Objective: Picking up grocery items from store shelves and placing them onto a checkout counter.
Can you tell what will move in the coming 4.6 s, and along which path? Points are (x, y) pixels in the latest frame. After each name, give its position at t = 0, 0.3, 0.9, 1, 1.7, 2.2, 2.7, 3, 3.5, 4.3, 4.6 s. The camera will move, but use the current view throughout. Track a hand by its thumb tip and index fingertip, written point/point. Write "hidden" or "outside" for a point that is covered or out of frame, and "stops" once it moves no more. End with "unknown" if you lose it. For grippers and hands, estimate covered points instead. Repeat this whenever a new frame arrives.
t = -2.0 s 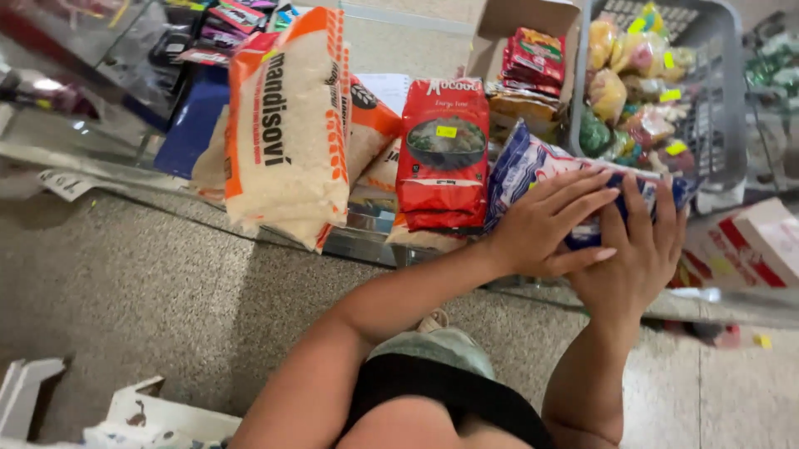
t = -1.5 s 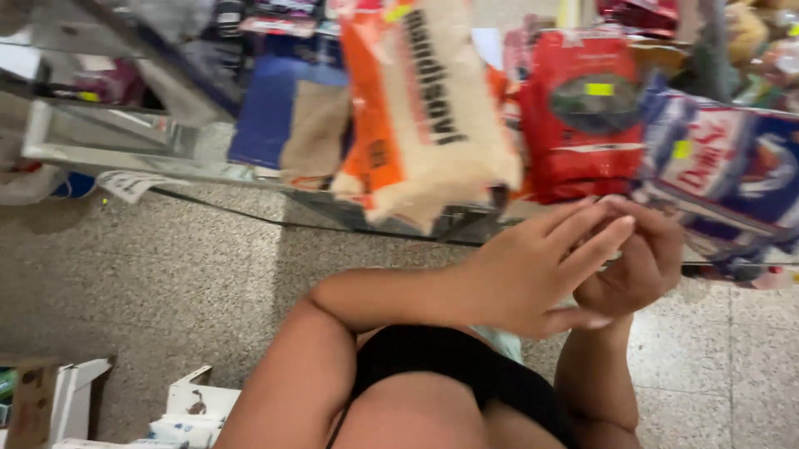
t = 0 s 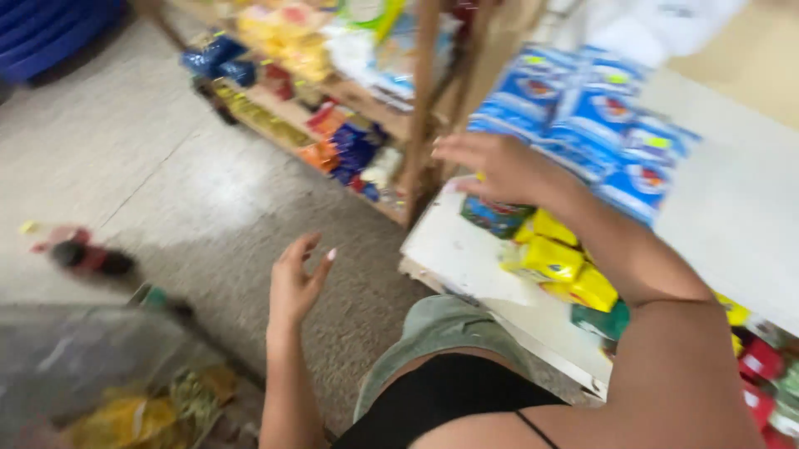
light blue Doña Sal salt bag: (647, 171) (647, 171) (666, 168) (666, 169) (676, 186) (603, 204) (339, 258) (155, 372) outside outside outside
left hand: (332, 256)/(320, 234) (456, 191)/(449, 172) (579, 178)/(581, 163) (587, 199)/(580, 189) (618, 234)/(611, 233) (579, 259)/(578, 216) (363, 281)/(337, 265) (197, 381)/(161, 381) outside outside outside
right hand: (449, 186)/(435, 158) (658, 57)/(683, 14) (669, 146)/(675, 118) (660, 156)/(670, 125) (684, 182)/(699, 160) (612, 198)/(611, 185) (386, 243)/(369, 190) (253, 335)/(220, 302) outside outside outside

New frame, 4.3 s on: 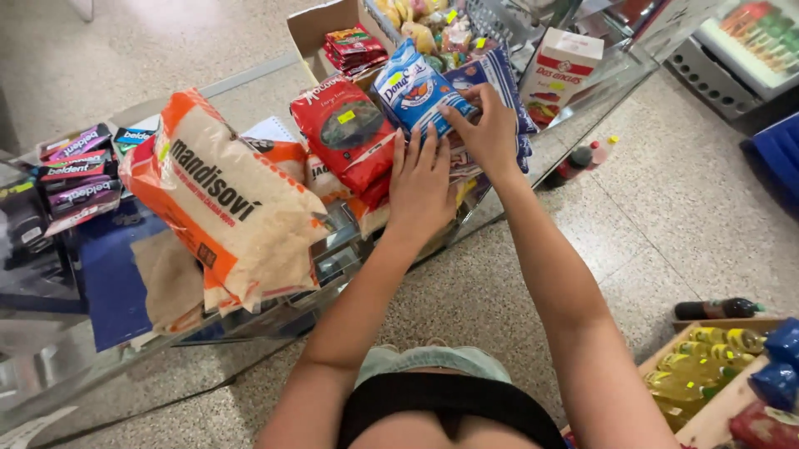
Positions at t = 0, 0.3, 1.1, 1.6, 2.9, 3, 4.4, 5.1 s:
SusySal salt bag with vegetable picture: outside outside outside outside outside outside outside (612, 300)
left hand: (462, 182)/(445, 139) (471, 192)/(461, 134) outside outside outside outside outside (584, 362)/(595, 291)
right hand: (441, 106)/(463, 102) (458, 129)/(473, 115) outside outside outside outside outside (590, 357)/(610, 334)

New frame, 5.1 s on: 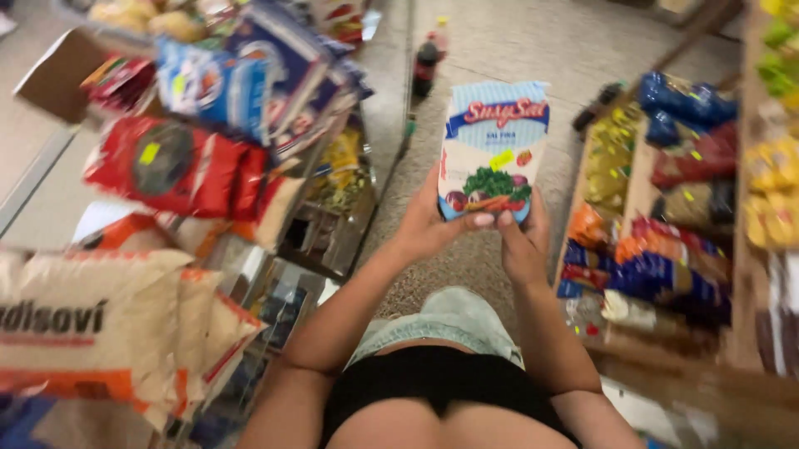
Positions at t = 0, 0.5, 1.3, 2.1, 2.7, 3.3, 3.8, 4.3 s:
SusySal salt bag with vegetable picture: (493, 152) outside (202, 59) (195, 67) (211, 67) stops
left hand: (500, 218)/(473, 155) (333, 34)/(218, 10) (207, 70)/(178, 64) (222, 76)/(178, 65) (351, 159)/(333, 115) (646, 301)/(666, 292) outside outside
right hand: (506, 210)/(509, 181) (334, 35)/(321, 5) (242, 69)/(214, 25) (258, 84)/(224, 25) (332, 145)/(318, 120) (634, 320)/(653, 296) outside outside

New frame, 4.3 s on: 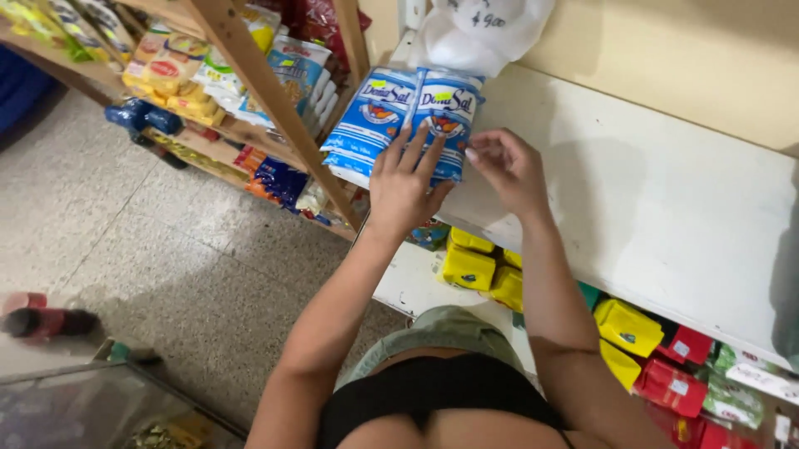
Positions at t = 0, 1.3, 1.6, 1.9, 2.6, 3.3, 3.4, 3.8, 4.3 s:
blue and white Doña Sal salt pack: (442, 122) (282, 244) (109, 343) outside outside outside outside outside outside
left hand: (451, 182)/(443, 136) (256, 301)/(244, 222) (134, 347)/(119, 321) outside outside outside outside outside outside
right hand: (469, 155)/(474, 146) (289, 259)/(290, 227) (129, 353)/(122, 305) outside outside outside outside outside outside

